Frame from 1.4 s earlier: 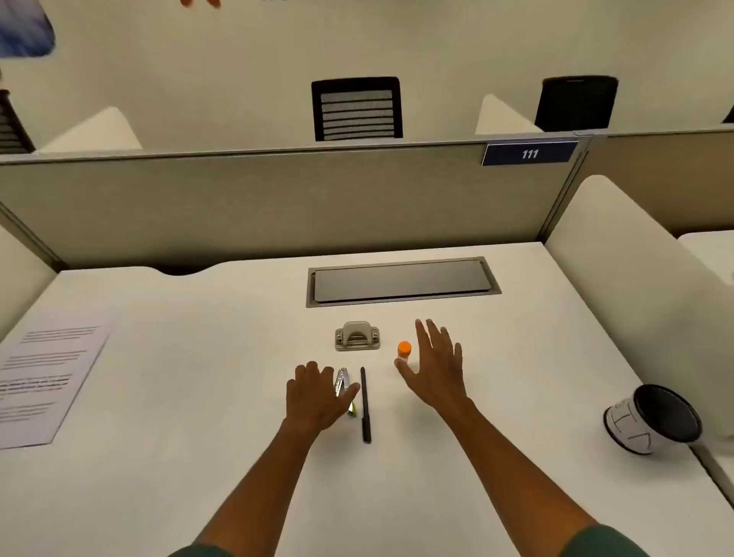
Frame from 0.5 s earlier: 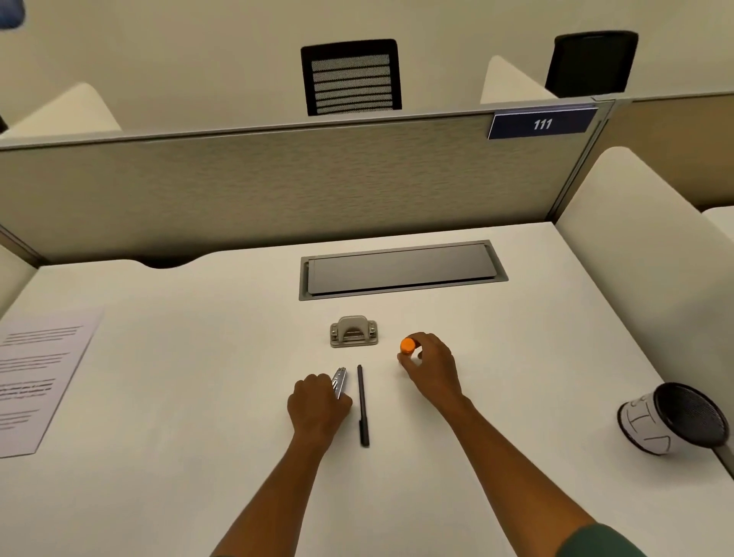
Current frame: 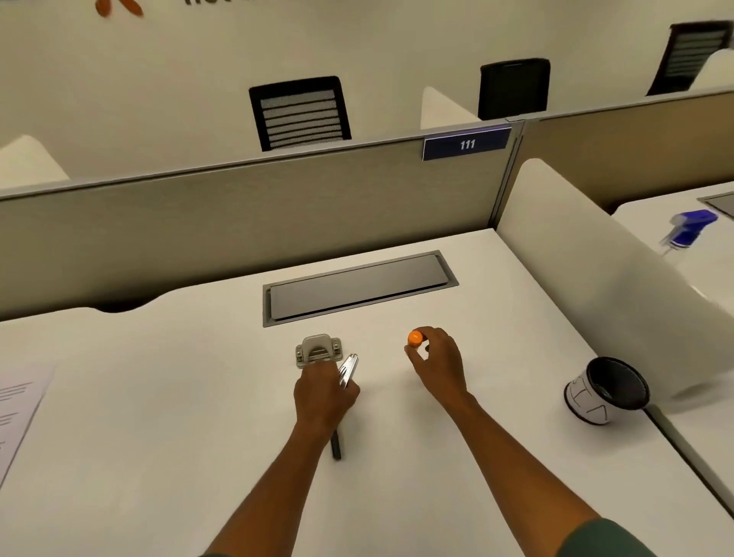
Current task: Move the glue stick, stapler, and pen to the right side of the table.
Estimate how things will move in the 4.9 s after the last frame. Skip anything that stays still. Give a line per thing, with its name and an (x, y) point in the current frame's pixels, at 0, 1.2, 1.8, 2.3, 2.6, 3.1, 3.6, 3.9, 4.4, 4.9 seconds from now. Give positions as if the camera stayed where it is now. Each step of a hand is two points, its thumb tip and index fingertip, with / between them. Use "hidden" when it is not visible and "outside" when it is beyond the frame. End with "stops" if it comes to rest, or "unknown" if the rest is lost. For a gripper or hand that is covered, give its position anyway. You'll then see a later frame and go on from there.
glue stick with orange cap: (415, 340) (535, 292) (532, 294) stops
small silver stapler with green tips: (347, 369) (486, 307) (491, 310) (485, 312) stops
black pen: (335, 441) (335, 441) (335, 441) (335, 441) (335, 441) (335, 441) (335, 441) (335, 441) (322, 418) (375, 402)
left hand: (346, 382)/(336, 387) (481, 312)/(469, 312) (487, 313)/(477, 309) (489, 317)/(471, 289) (475, 327)/(452, 288) (418, 366)/(389, 322) (329, 409)/(298, 366) (304, 429)/(273, 386) (283, 448)/(254, 402) (320, 426)/(293, 376)
right hand: (408, 347)/(413, 336) (528, 295)/(535, 288) (523, 297)/(541, 285) (521, 298)/(559, 285) (508, 313)/(550, 291) (444, 346)/(483, 317) (352, 391)/(385, 352) (318, 421)/(348, 381) (333, 438)/(331, 414) (389, 420)/(384, 407)

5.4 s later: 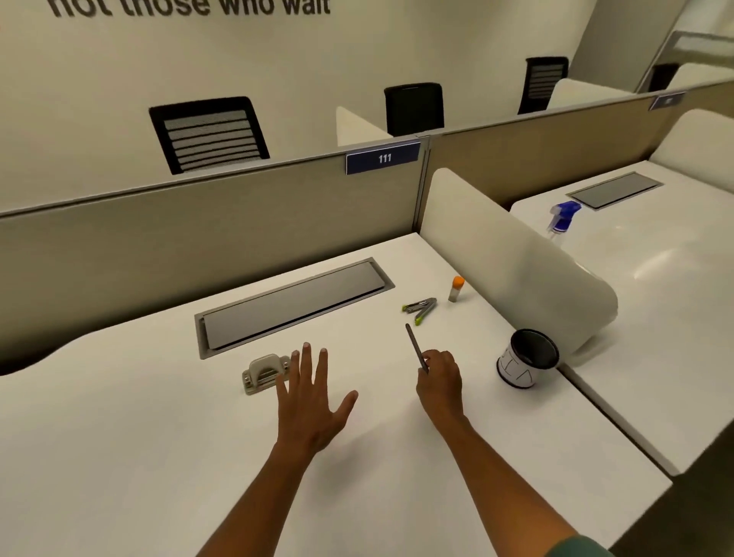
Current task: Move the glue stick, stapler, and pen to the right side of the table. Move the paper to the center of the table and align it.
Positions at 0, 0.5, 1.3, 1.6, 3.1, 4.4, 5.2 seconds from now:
black pen: (419, 351) (448, 326) (448, 306) (445, 301) (447, 310) stops
left hand: (353, 391)/(320, 349) (382, 358)/(355, 324) (391, 332)/(366, 304) (386, 334)/(360, 303) (193, 445)/(131, 417) outside outside
right hand: (424, 371)/(424, 359) (455, 340)/(454, 332) (453, 313)/(456, 307) (441, 311)/(450, 304) (231, 401)/(250, 340) outside outside

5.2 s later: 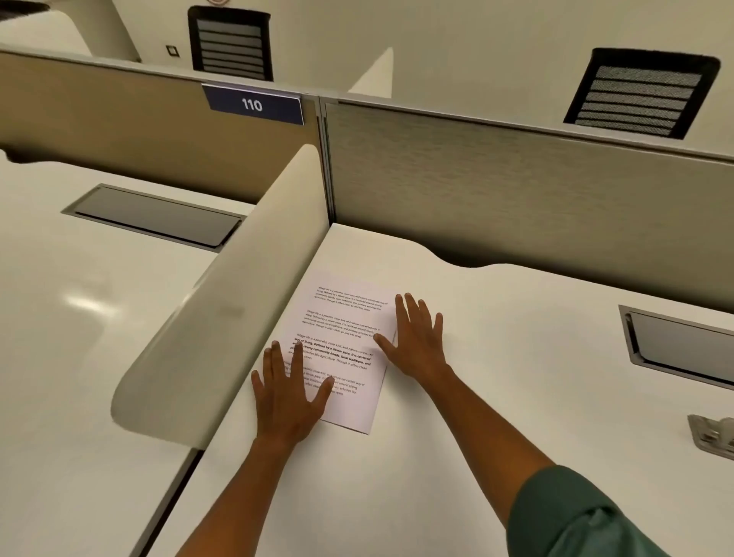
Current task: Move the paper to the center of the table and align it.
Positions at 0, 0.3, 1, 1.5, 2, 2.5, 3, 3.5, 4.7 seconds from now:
printed paper sheets: (335, 348) (334, 350) (337, 358) (371, 381) (418, 426) (482, 462) (563, 495) (648, 527) outside
left hand: (329, 379)/(295, 343) (330, 378)/(297, 345) (337, 388)/(298, 351) (370, 417)/(330, 365) (407, 460)/(371, 386) (464, 477)/(431, 405) (506, 486)/(478, 447) (572, 519)/(549, 502) (616, 548)/(591, 511)
right hand: (375, 334)/(400, 297) (374, 321)/(397, 285) (373, 330)/(397, 286) (402, 338)/(426, 315) (503, 380)/(497, 382) (591, 462)/(587, 464) (696, 546)/(679, 534) outside outside

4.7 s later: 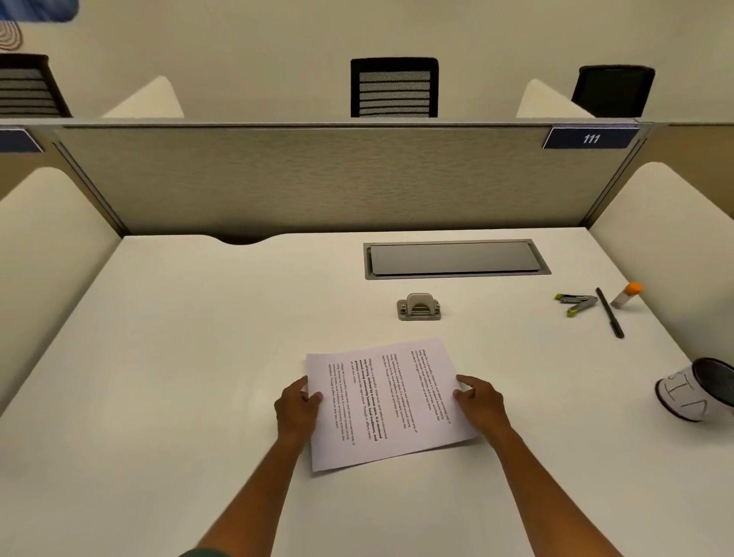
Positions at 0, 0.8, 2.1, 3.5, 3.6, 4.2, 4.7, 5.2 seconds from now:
printed paper sheets: (387, 402) (389, 404) (390, 389) (391, 385) (390, 385) (390, 386) (390, 386) (403, 387)
left hand: (319, 394)/(311, 380) (308, 402)/(316, 384) (337, 447)/(327, 401) (320, 441)/(325, 415) (321, 440)/(324, 415) (322, 443)/(325, 415) (334, 442)/(323, 408) (329, 401)/(327, 405)
right hand: (457, 393)/(458, 379) (467, 396)/(463, 382) (468, 392)/(466, 379) (463, 389)/(468, 378) (464, 391)/(465, 378) (464, 391)/(465, 380) (464, 393)/(459, 391) (477, 396)/(476, 391)

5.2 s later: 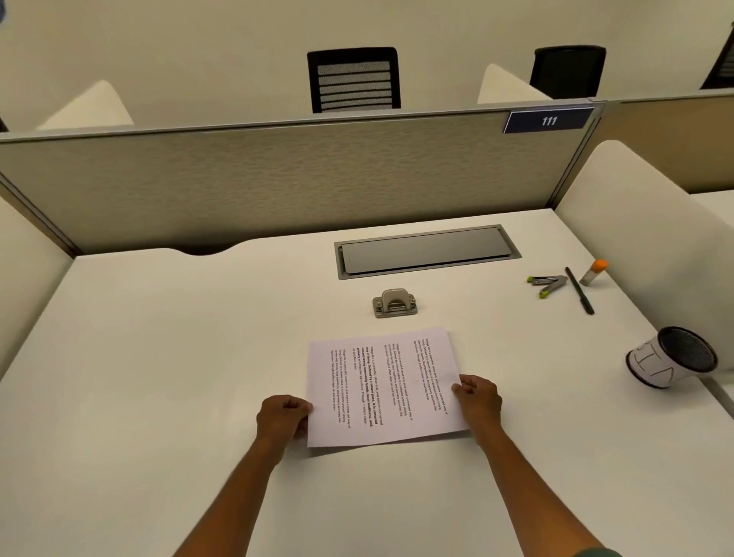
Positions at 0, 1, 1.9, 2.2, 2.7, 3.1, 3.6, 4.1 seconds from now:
printed paper sheets: (384, 387) (397, 360) (401, 356) (404, 355) (405, 353) stops
left hand: (309, 410)/(307, 414) (328, 374)/(329, 376) (332, 370)/(333, 372) (334, 368)/(334, 371) (338, 366)/(338, 368) stops
right hand: (458, 387)/(456, 383) (468, 363)/(466, 360) (472, 358)/(470, 355) (474, 356)/(473, 353) (474, 352)/(473, 349) (475, 348)/(475, 344) stops

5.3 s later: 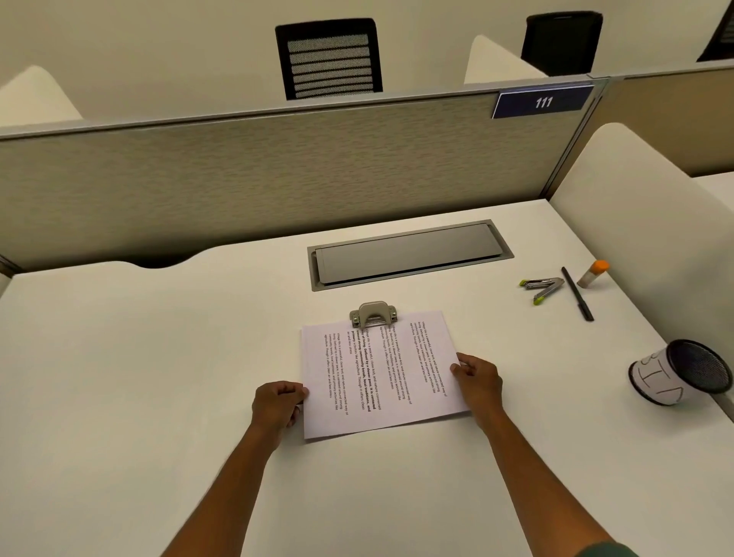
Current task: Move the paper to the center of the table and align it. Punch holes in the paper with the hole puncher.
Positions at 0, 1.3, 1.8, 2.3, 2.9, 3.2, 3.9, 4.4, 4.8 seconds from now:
left hand: (306, 392)/(306, 395) (293, 373)/(298, 387) (351, 299)/(339, 298) (384, 281)/(375, 293) (398, 277)/(385, 255) (396, 279)/(383, 254) stops
right hand: (456, 366)/(458, 356) (456, 366)/(457, 357) (458, 359)/(459, 359) (459, 354)/(460, 352) stops

